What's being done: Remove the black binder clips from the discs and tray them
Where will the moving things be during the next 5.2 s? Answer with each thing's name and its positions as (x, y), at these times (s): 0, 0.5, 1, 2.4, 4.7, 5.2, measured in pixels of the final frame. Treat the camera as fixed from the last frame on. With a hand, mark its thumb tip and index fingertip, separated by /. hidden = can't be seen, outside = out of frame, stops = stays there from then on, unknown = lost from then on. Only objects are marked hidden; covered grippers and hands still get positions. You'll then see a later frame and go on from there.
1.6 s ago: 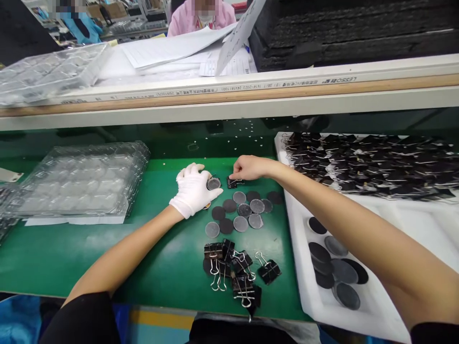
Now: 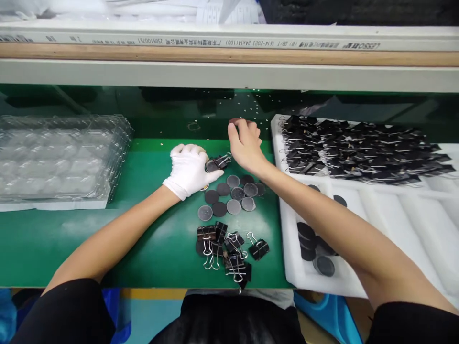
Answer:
round speaker with dark disc cover: (212, 166) (211, 171) (208, 166) (218, 164) (455, 173) outside
black binder clip: (221, 162) (213, 163) hidden (209, 165) (438, 171) (458, 174)
black binder clip: (258, 249) (261, 244) (227, 161) (229, 163) outside outside
left hand: (221, 173)/(209, 160) (221, 179)/(218, 146) (216, 173)/(205, 150) (217, 172)/(213, 159) unknown
right hand: (230, 132)/(227, 134) (267, 239)/(270, 247) (231, 158)/(236, 164) (226, 135)/(227, 132) (450, 176)/(442, 168) outside

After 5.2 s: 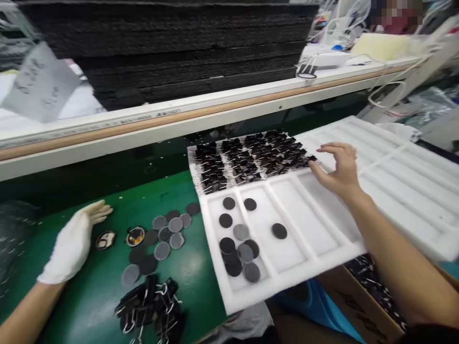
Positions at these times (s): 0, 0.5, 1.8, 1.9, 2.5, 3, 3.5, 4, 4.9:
round speaker with copper center: (136, 236) (136, 236) (136, 236) (136, 236) (134, 237) (140, 231) (138, 224) stops
dark round disc: hidden hidden (133, 242) (130, 242) (129, 238) (135, 232) (133, 225) (133, 226) (137, 223)
black binder clip: hidden hidden hidden hidden (150, 293) (150, 290) (147, 220) (155, 218) (154, 217)
left hand: (87, 222)/(101, 205) (119, 253)/(117, 227) (124, 253)/(118, 229) (127, 251)/(120, 227) (131, 249)/(121, 226) (141, 237)/(131, 228) (137, 231)/(130, 223) (138, 232)/(130, 221) (147, 228)/(136, 220)
right hand: (307, 163)/(312, 155) (180, 305)/(166, 295) (134, 247)/(131, 243) (129, 249)/(128, 247) (127, 235)/(132, 223) (127, 299)/(131, 303) (128, 218)/(136, 215) (122, 200)/(131, 192) (133, 191)/(139, 189)

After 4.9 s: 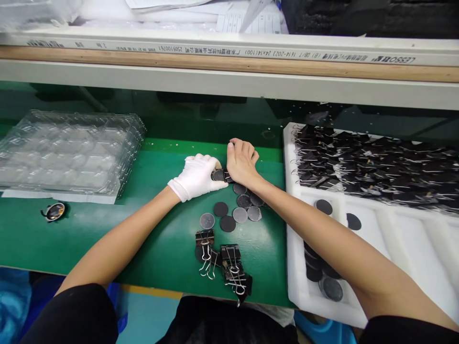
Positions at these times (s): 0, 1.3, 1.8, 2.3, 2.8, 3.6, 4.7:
round speaker with copper center: (217, 176) (208, 175) (210, 172) (215, 172) (217, 171) (221, 171) (258, 202)
dark round disc: (217, 175) (208, 173) (210, 170) (216, 171) (218, 171) (222, 170) (257, 200)
black binder clip: (227, 176) hidden (204, 170) (210, 170) (210, 170) (216, 170) (245, 198)
black binder clip: (204, 238) (224, 188) (226, 170) (230, 173) (231, 172) (232, 171) (267, 196)
left hand: (226, 183)/(216, 171) (212, 184)/(220, 161) (209, 179)/(210, 162) (214, 180)/(207, 168) (215, 179)/(211, 167) (221, 179)/(217, 167) (258, 193)/(240, 203)
right hand: (231, 144)/(228, 143) (235, 192)/(225, 193) (240, 170)/(228, 174) (221, 138)/(223, 138) (233, 139)/(232, 139) (235, 139)/(232, 142) (278, 211)/(268, 207)

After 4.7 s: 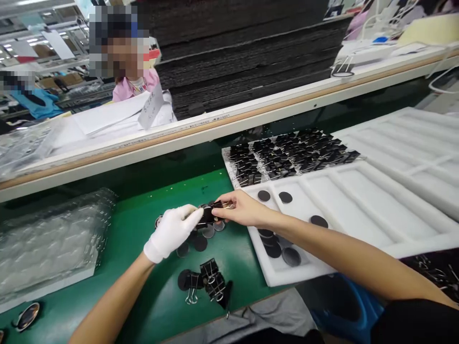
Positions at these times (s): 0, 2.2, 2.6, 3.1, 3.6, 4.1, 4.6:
round speaker with copper center: (207, 215) (357, 167) hidden hidden hidden hidden hidden
dark round disc: (207, 214) (357, 173) stops
black binder clip: (201, 217) (349, 175) stops
black binder clip: (215, 208) (366, 165) hidden hidden hidden hidden (315, 182)
round speaker with shiny center: (159, 222) (159, 222) (159, 222) (162, 227) (183, 211) stops
dark round disc: hidden hidden hidden (212, 213) (186, 200) (186, 202) (190, 198)
left hand: (202, 209)/(198, 222) (153, 211)/(157, 198) (230, 334)/(226, 288) (171, 231)/(160, 210) (187, 216)/(185, 210) (186, 217)/(186, 217) (188, 217)/(185, 211)
right hand: (208, 214)/(212, 216) (372, 162)/(365, 147) (258, 239)/(247, 238) (214, 216)/(207, 215) (186, 203)/(182, 197) (189, 206)/(183, 198) (191, 201)/(187, 194)

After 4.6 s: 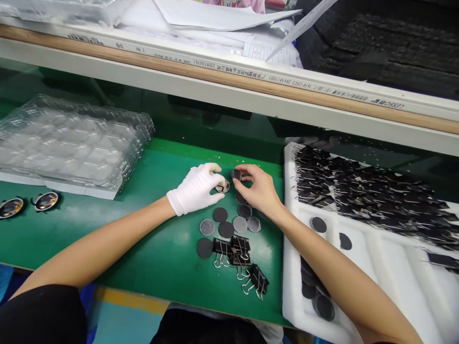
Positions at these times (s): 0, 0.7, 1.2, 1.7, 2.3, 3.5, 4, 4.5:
round speaker with shiny center: (222, 186) (224, 187) (223, 188) (219, 188) (219, 184) (212, 180) (215, 177) (217, 176)
dark round disc: (236, 175) (226, 185) (223, 186) (220, 186) (219, 182) (213, 179) (216, 176) (217, 175)
black binder clip: (240, 244) (240, 244) (240, 244) (240, 244) (241, 245) (229, 182) (225, 180) (225, 179)
left hand: (222, 193)/(220, 184) (218, 190)/(217, 192) (223, 195)/(219, 177) (221, 195)/(221, 181) (222, 191)/(223, 171) (219, 188)/(207, 175) (216, 184)/(215, 171) (218, 183)/(217, 173)
right hand: (236, 179)/(234, 169) (225, 191)/(220, 180) (223, 197)/(218, 177) (227, 198)/(222, 186) (244, 258)/(244, 259) (231, 145)/(233, 145) (239, 149)/(240, 148) (241, 150)/(242, 149)

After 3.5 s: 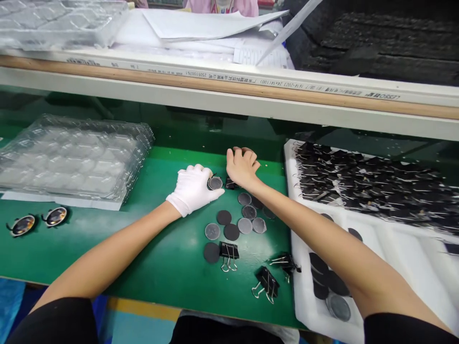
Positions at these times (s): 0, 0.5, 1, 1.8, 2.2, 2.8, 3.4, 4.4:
round speaker with shiny center: (214, 183) (217, 180) (219, 178) (218, 182) (217, 189) (220, 183) (222, 181) (226, 179)
dark round disc: (215, 183) (217, 179) (219, 177) (218, 181) (217, 188) (220, 182) (222, 180) (226, 178)
black binder clip: (232, 183) (227, 182) (228, 181) hidden hidden (212, 180) (213, 180) (218, 178)
black binder clip: (229, 250) (229, 250) (229, 250) (229, 250) (242, 248) (235, 175) (233, 182) (233, 180)
left hand: (221, 190)/(209, 179) (219, 186)/(217, 174) (221, 186)/(218, 175) (225, 188)/(216, 166) (227, 198)/(217, 171) (218, 191)/(215, 177) (218, 188)/(217, 175) (224, 187)/(225, 173)
right hand: (230, 147)/(233, 147) (239, 151)/(240, 149) (241, 151)/(241, 150) (224, 199)/(229, 191) (253, 244)/(244, 246) (244, 177)/(235, 182) (231, 150)/(234, 147) (237, 152)/(237, 152)

